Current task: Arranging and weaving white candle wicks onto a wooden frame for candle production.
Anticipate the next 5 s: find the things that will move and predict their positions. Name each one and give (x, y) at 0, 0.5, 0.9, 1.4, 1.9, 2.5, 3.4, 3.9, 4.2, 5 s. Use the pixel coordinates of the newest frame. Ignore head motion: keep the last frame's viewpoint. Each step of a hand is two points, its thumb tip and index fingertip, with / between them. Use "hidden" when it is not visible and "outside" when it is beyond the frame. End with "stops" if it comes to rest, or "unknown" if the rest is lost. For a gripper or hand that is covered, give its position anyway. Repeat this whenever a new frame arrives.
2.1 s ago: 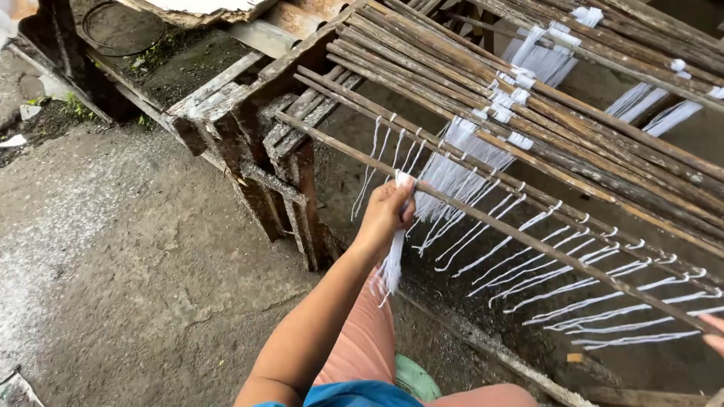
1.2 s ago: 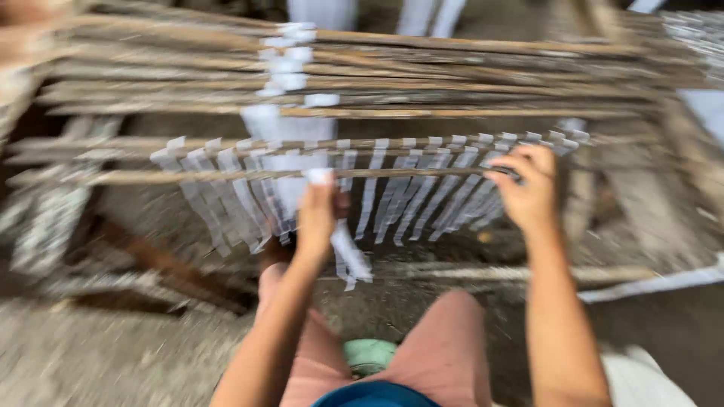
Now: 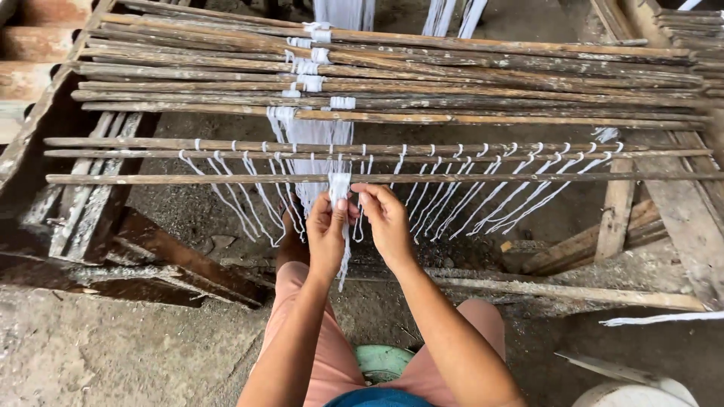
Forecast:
white wick string: hidden hidden hidden (362, 230) (370, 250) (560, 241) (581, 225) (583, 210) (570, 205) (570, 205)
white wick string: hidden hidden hidden hidden (358, 209) (469, 215) (536, 202) (546, 209) (537, 205) (537, 205)
right hand: (359, 197)/(352, 186) (366, 190)/(363, 187) (367, 188)/(365, 184) (346, 189)/(346, 186) (372, 189)/(353, 194) (555, 184)/(533, 195) (597, 184)/(581, 191) (518, 232)/(502, 240) (395, 267)/(392, 267) (373, 188)/(370, 181)

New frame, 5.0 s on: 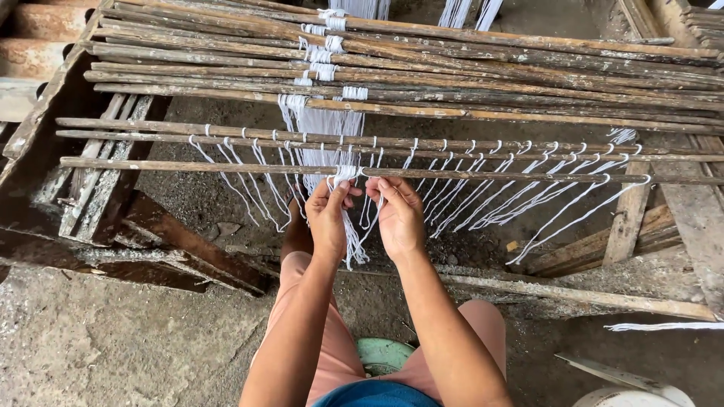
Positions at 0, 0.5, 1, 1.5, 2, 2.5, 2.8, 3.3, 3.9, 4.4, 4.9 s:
white wick string: (374, 215) (375, 220) (488, 247) (532, 245) (548, 238) (540, 211) (521, 208) stops
white wick string: hidden hidden (433, 219) (507, 209) (517, 209) (511, 207) (497, 208) stops
white wick string: hidden hidden hidden hidden hidden hidden hidden (349, 214) (370, 214) (375, 222) (375, 219)
right hand: (382, 183)/(379, 176) (379, 185)/(380, 179) (472, 184)/(453, 185) (522, 185)/(497, 189) (555, 183)/(524, 188) (480, 226)/(473, 231) (382, 272)/(388, 281) (374, 182)/(372, 176) (357, 178)/(356, 174) (366, 177)/(365, 173) (366, 181)/(364, 178)

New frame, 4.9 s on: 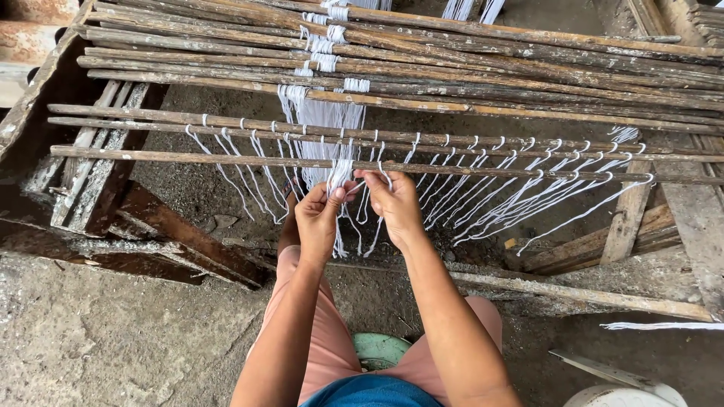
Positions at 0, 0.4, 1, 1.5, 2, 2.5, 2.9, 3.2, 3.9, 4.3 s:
white wick string: (380, 213) (391, 223) (420, 228) (484, 231) (462, 222) (446, 202) (446, 202) (446, 202) (446, 202) hidden
white wick string: hidden hidden (388, 216) (449, 201) (475, 203) (475, 203) (475, 203) (475, 203) (475, 203) hidden
white wick string: hidden hidden hidden hidden hidden hidden (380, 185) (376, 222) (380, 217) (405, 216)
right hand: (368, 175)/(366, 171) (397, 174)/(396, 170) (425, 174)/(420, 167) (488, 178)/(455, 184) (460, 195)/(433, 205) (378, 259)/(378, 264) (343, 186)/(351, 180) (370, 176)/(369, 170) (354, 205)/(355, 199) (380, 208)/(378, 187)

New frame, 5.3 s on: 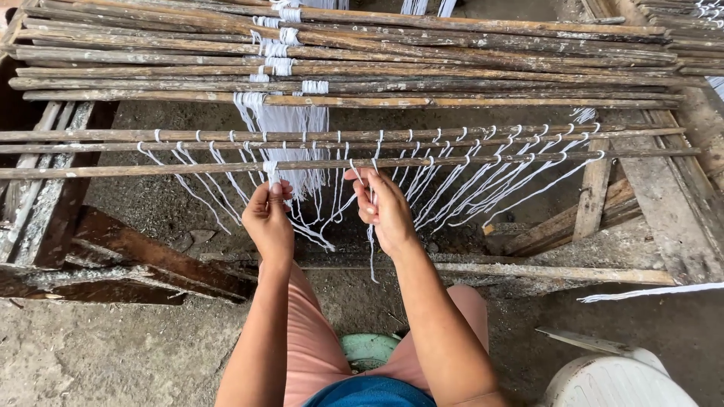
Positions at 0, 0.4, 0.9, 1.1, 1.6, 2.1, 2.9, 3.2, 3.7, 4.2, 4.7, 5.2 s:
bundle of white wicks: (283, 206) (283, 207) (284, 207) (283, 206) (281, 210) (264, 198) (278, 198) (276, 198) (279, 205) (271, 217) (266, 209) (270, 215)
white wick string: (372, 220) (369, 221) (378, 225) (372, 225) (390, 193) (397, 196) (385, 198) (385, 198) (385, 198) hidden hidden hidden
white wick string: (353, 194) (354, 193) (359, 196) (362, 196) (368, 200) (381, 195) (362, 198) (362, 198) (362, 198) hidden hidden hidden
white wick string: hidden hidden hidden hidden hidden hidden hidden hidden (306, 206) (304, 186) (304, 192) (315, 205)
left hand: (274, 184)/(286, 186) (274, 185)/(287, 188) (274, 187)/(288, 191) (275, 186)/(289, 191) (275, 185)/(288, 188) (266, 192)/(277, 191) (272, 195)/(288, 200) (271, 191)/(284, 199) (257, 184)/(270, 189) (250, 189)/(264, 193) (255, 187)/(269, 188) (271, 195)/(275, 194)
right hand: (371, 171)/(348, 174) (366, 173)/(344, 177) (388, 168)/(362, 178) (376, 176)/(350, 194) (359, 227)/(358, 239) (375, 222)/(384, 227) (292, 182)/(288, 179) (284, 179)/(285, 175) (308, 180)/(307, 181) (324, 175)/(322, 173) (314, 184)/(319, 176) (310, 199)/(307, 195)

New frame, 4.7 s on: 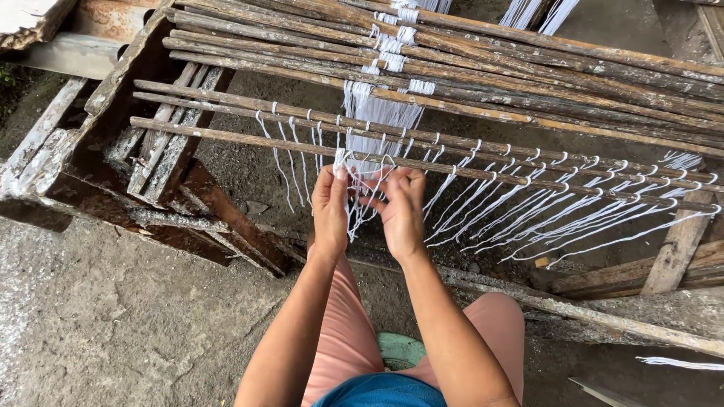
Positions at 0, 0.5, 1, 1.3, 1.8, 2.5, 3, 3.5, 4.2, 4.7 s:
bundle of white wicks: (345, 192) (344, 199) (320, 188) (307, 186) (307, 186) (311, 191) (307, 176) (287, 183) (303, 197) (286, 192)
white wick string: (382, 183) (388, 198) (379, 202) (383, 219) (384, 212) (411, 198) (413, 193) (411, 196) hidden hidden
white wick string: hidden hidden hidden (374, 188) (377, 188) (384, 197) (391, 195) (387, 196) (387, 196) hidden
left hand: (340, 170)/(351, 173) (350, 181)/(353, 180) (318, 166)/(320, 159) (308, 165)/(311, 160) (307, 167)/(313, 165) (315, 174)/(322, 172) (296, 181)/(306, 181) (287, 174)/(300, 169) (292, 178)/(295, 179) (275, 163)/(282, 168)
right hand: (397, 178)/(401, 171) (386, 191)/(383, 187) (372, 168)/(370, 167) (400, 168)/(380, 171) (425, 158)/(389, 174) (375, 225)/(377, 236) (395, 221)/(397, 221) (384, 267)/(404, 247) (315, 165)/(321, 158) (321, 164)/(320, 162)

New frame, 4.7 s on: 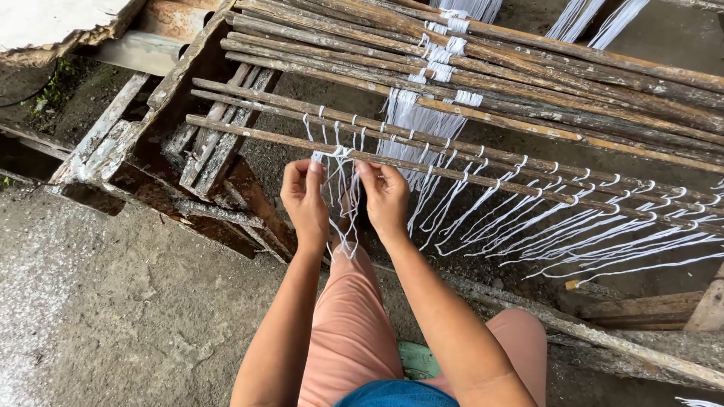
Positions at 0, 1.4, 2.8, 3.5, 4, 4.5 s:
bundle of white wicks: (325, 192) (323, 186) (321, 185) (304, 191) (303, 188) (299, 169)
white wick string: (352, 201) (370, 214) (360, 185) (369, 184) (360, 201) hidden
white wick string: hidden (354, 197) (332, 192) (345, 191) (350, 185) hidden
left hand: (317, 163)/(323, 168) (317, 161)/(319, 165) (323, 174)/(323, 178) (297, 162)/(300, 165) (295, 171)/(301, 176) (291, 177)/(300, 182)
right hand: (360, 167)/(359, 165) (379, 164)/(366, 165) (338, 199)/(339, 191) (348, 188)/(338, 184) (376, 275)/(378, 282) (299, 176)/(298, 164)

